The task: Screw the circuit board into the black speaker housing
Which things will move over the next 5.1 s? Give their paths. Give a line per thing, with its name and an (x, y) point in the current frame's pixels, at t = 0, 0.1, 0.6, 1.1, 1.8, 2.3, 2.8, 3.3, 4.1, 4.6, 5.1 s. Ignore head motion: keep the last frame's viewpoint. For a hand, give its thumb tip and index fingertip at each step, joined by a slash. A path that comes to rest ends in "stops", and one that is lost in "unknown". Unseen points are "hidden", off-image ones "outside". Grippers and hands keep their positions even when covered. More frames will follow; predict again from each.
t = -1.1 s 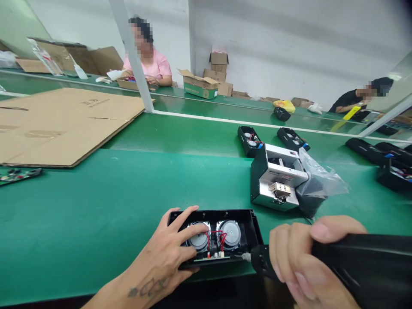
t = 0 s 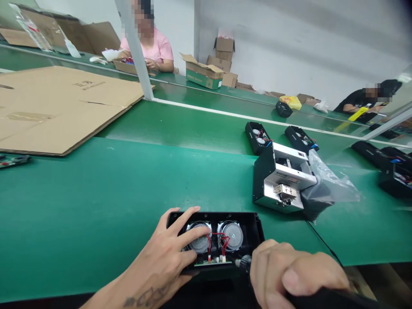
black electric screwdriver: (309, 290) (313, 297) (378, 173) (334, 201) (355, 167) (352, 218) (384, 214) outside (399, 219) (406, 199) outside
left hand: (198, 274)/(190, 263) (199, 273)/(190, 262) (202, 270)/(194, 259) (202, 270)/(194, 259) (204, 271)/(194, 259) (202, 270)/(193, 259) (204, 270)/(193, 258) (192, 252)/(191, 256) stops
right hand: (268, 301)/(283, 292) (260, 305)/(278, 302) (330, 157)/(345, 164) (301, 194)/(307, 188) (310, 162)/(320, 167) (317, 205)/(323, 199) (339, 194)/(353, 192) (365, 174)/(385, 174) (361, 203)/(366, 193) (358, 178)/(368, 176) outside

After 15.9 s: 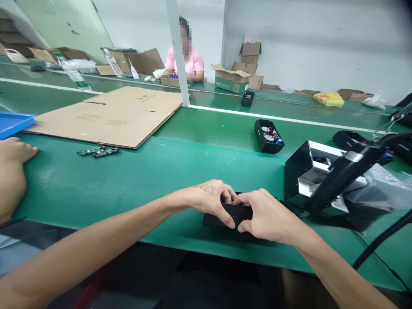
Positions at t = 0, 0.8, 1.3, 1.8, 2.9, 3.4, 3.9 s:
black electric screwdriver: (338, 178) (338, 178) (338, 178) (368, 191) outside outside hidden
black speaker housing: (241, 213) (246, 213) (249, 233) (243, 231) (251, 226) stops
left hand: (236, 232)/(219, 215) (235, 232)/(224, 221) (227, 257)/(225, 249) (218, 243)/(222, 245) (231, 237)/(236, 239) (229, 238)/(234, 240) (234, 244)/(233, 242)
right hand: (241, 228)/(242, 222) (239, 227)/(235, 222) (338, 180)/(367, 164) (339, 183)/(350, 182) outside (398, 244)/(407, 232) unknown

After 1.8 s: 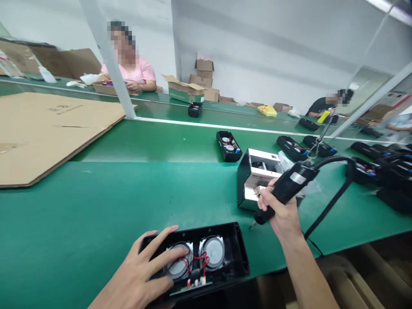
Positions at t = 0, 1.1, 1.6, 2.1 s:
black electric screwdriver: (285, 191) (339, 214) (309, 257) hidden
black speaker housing: (196, 261) (204, 252) stops
left hand: (165, 291)/(168, 292) (180, 276)/(185, 278) (179, 278)/(183, 280) (185, 283)/(182, 283)
right hand: (266, 188)/(275, 184) (312, 208)/(315, 195) (283, 254)/(289, 238) unknown

